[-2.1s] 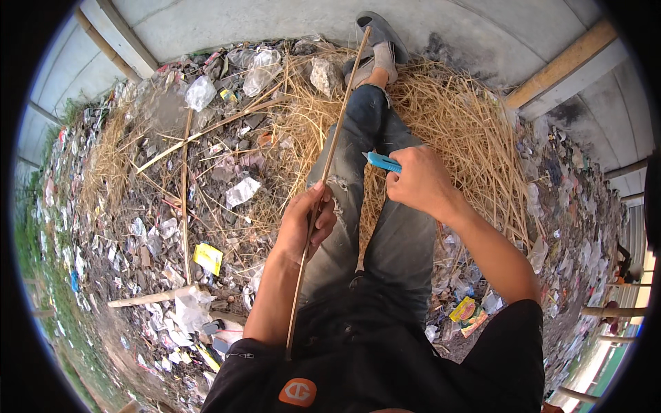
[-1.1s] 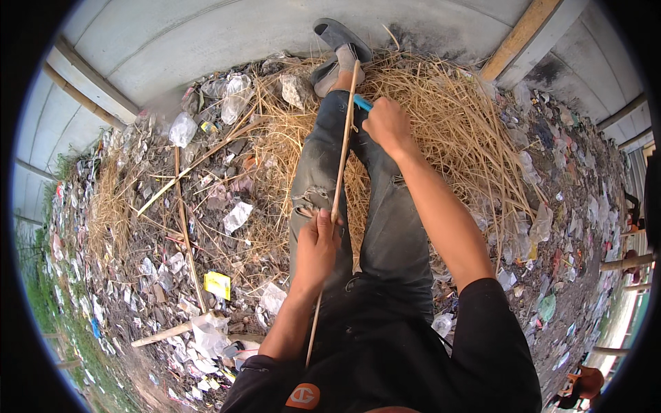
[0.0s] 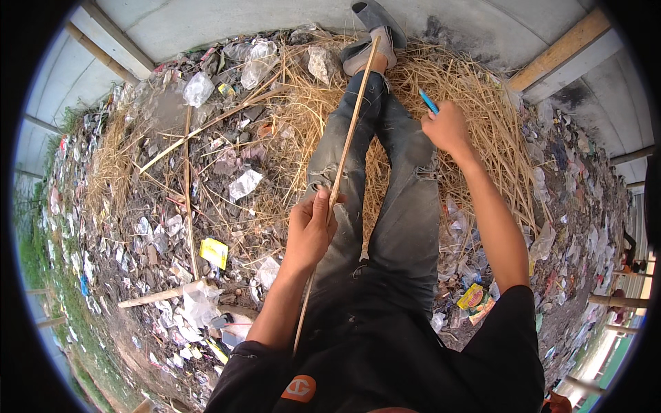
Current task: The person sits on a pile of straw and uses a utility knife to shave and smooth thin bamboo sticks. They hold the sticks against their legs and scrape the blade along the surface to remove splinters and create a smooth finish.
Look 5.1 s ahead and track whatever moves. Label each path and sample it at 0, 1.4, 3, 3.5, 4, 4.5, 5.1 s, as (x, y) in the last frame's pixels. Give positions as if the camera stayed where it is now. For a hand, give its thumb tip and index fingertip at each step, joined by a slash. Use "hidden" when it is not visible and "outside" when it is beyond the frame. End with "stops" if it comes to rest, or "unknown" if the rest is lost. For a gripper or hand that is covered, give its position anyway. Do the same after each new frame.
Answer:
long thin bamboo stick: (333, 198) (341, 186) (327, 186) (332, 186) (340, 195) (368, 208) (313, 187)
blue utility knife: (430, 103) (409, 145) (462, 100) (364, 153) (365, 141) (411, 91) (485, 101)
left hand: (324, 190)/(342, 202) (339, 167)/(349, 165) (310, 185)/(339, 188) (328, 171)/(344, 156) (346, 187)/(349, 168) (373, 211)/(376, 188) (308, 181)/(326, 169)
right hand: (428, 117)/(432, 120) (416, 151)/(415, 151) (457, 111)/(460, 115) (379, 159)/(378, 157) (382, 145)/(381, 148) (423, 99)/(424, 101) (464, 110)/(486, 113)

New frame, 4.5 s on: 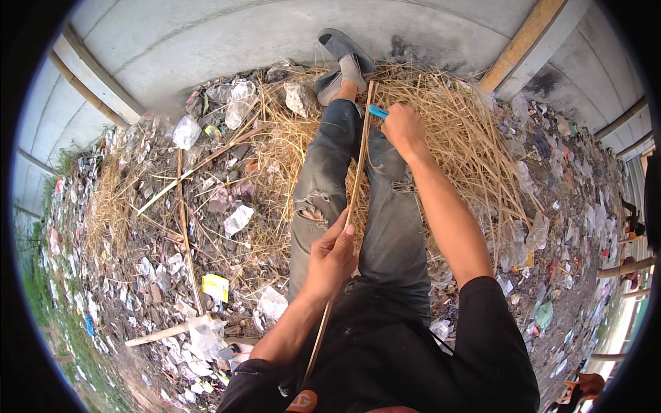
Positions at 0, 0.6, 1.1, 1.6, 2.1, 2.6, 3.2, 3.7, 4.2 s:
long thin bamboo stick: (348, 225) (297, 212) (298, 195) (322, 195) (314, 189) (244, 197) (302, 191) (273, 173) (243, 149)
blue utility knife: (379, 113) (446, 109) (378, 124) (369, 113) (351, 128) (410, 119) (351, 125) (317, 129) (323, 111)
left hand: (352, 226)/(354, 207) (291, 207)/(307, 195) (288, 189)/(311, 173) (307, 208)/(336, 199) (317, 188)/(322, 189) (242, 187)/(253, 190) (303, 182)/(310, 187) (272, 171)/(277, 173) (240, 159)/(247, 156)
right hand: (391, 119)/(393, 120) (428, 121)/(449, 120) (362, 151)/(386, 140) (338, 129)/(350, 137) (323, 159)/(345, 164) (369, 137)/(376, 147) (320, 144)/(332, 156) (296, 140)/(309, 146) (286, 136)/(301, 133)

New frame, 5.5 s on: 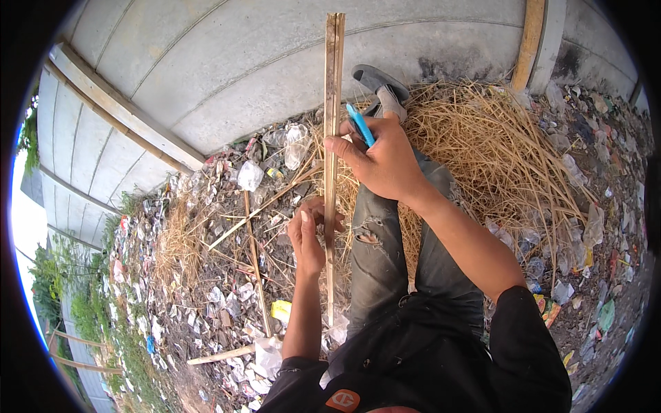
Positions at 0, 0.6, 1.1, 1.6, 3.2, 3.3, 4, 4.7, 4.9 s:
long thin bamboo stick: (330, 176) (361, 191) (359, 212) (369, 238) (358, 250) (358, 250) (364, 249) (369, 240) (363, 237)
blue utility knife: (362, 127) (445, 82) (392, 171) (407, 172) (401, 203) (402, 203) (405, 189) (393, 187) (401, 195)
left hand: (317, 208)/(327, 201) (341, 231)/(351, 233) (347, 242)/(359, 246) (366, 269)/(371, 254) (354, 265)/(368, 257) (354, 265)/(367, 257) (358, 266)/(372, 259) (364, 241)/(378, 224) (357, 232)/(367, 212)
right hand: (332, 143)/(344, 144) (407, 79)/(404, 89) (367, 192)/(372, 200) (385, 187)/(393, 194) (414, 166)/(388, 212) (414, 167)/(389, 215) (383, 186)/(392, 206) (367, 201)/(370, 206) (383, 208)/(395, 214)

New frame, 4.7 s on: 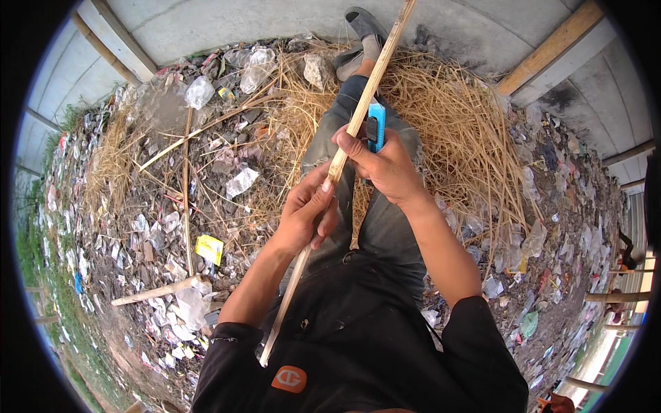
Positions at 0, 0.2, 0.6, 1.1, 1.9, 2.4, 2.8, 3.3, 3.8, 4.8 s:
long thin bamboo stick: (332, 181) (322, 175) (323, 177) (350, 198) (329, 174) (264, 149) (298, 159) (326, 181) (350, 209) (269, 196)
blue utility knife: (376, 128) (378, 140) (346, 164) (397, 100) (470, 102) (368, 122) (325, 140) (371, 91) (493, 103) (432, 119)
left hand: (326, 181)/(342, 166) (318, 168)/(332, 149) (324, 168)/(330, 147) (349, 205)/(345, 178) (329, 185)/(323, 162) (267, 145)/(261, 125) (303, 158)/(296, 135) (334, 187)/(329, 162) (315, 256)/(321, 229) (269, 169)/(257, 162)
right hand: (343, 135)/(342, 142) (354, 149)/(365, 159) (357, 172)/(359, 173) (394, 119)/(397, 119) (464, 112)/(469, 118) (371, 135)/(369, 129) (339, 151)/(337, 147) (379, 110)/(378, 108) (484, 116)/(487, 122) (417, 118)/(420, 126)

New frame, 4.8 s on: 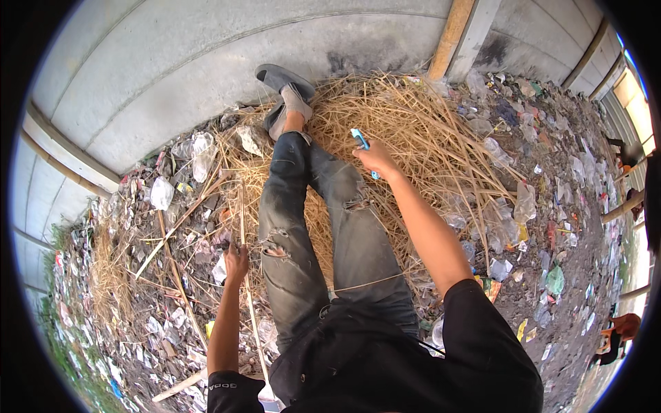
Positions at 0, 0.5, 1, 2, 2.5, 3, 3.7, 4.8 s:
blue utility knife: (364, 146) (307, 163) (319, 170) (324, 177) (324, 178) (328, 177) (450, 103) (450, 103)
left hand: (241, 247)/(229, 244) (293, 189)/(269, 176) (284, 190)/(271, 182) (283, 191)/(269, 184) (283, 191)/(269, 183) (283, 191)/(269, 184) (285, 190)/(269, 182) (215, 154)/(194, 148)
right hand: (351, 149)/(358, 156) (308, 159)/(315, 176) (317, 165)/(317, 176) (326, 157)/(325, 179) (327, 162)/(327, 180) (330, 171)/(326, 173) (423, 117)/(429, 118) (383, 140)/(397, 127)

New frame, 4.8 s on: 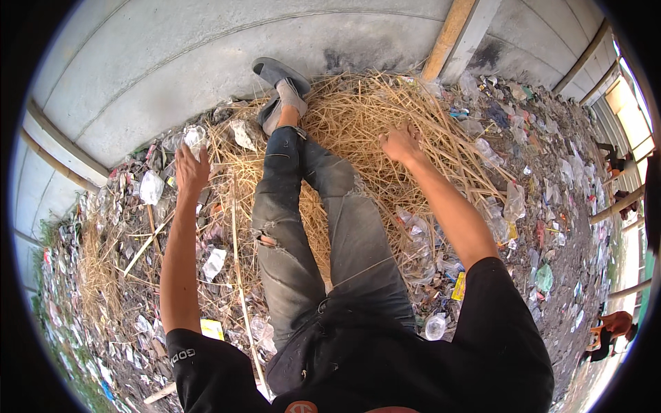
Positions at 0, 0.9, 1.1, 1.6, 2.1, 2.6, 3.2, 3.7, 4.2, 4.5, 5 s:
left hand: (212, 148)/(190, 141) (284, 267)/(293, 239) (216, 161)/(201, 162) (279, 152)/(259, 135) (296, 193)/(286, 170) (293, 195)/(283, 174) (293, 198)/(284, 177) (290, 200)/(281, 179) (296, 222)/(285, 197) (296, 268)/(280, 237) (169, 293)/(172, 274)
right hand: (381, 139)/(395, 127) (375, 115)/(386, 105) (336, 131)/(351, 111) (329, 301)/(337, 295) (304, 171)/(307, 157) (324, 185)/(326, 167) (409, 125)/(410, 129) (315, 176)/(325, 161) (325, 199)/(330, 173) (333, 226)/(333, 199) (376, 262)/(375, 237)

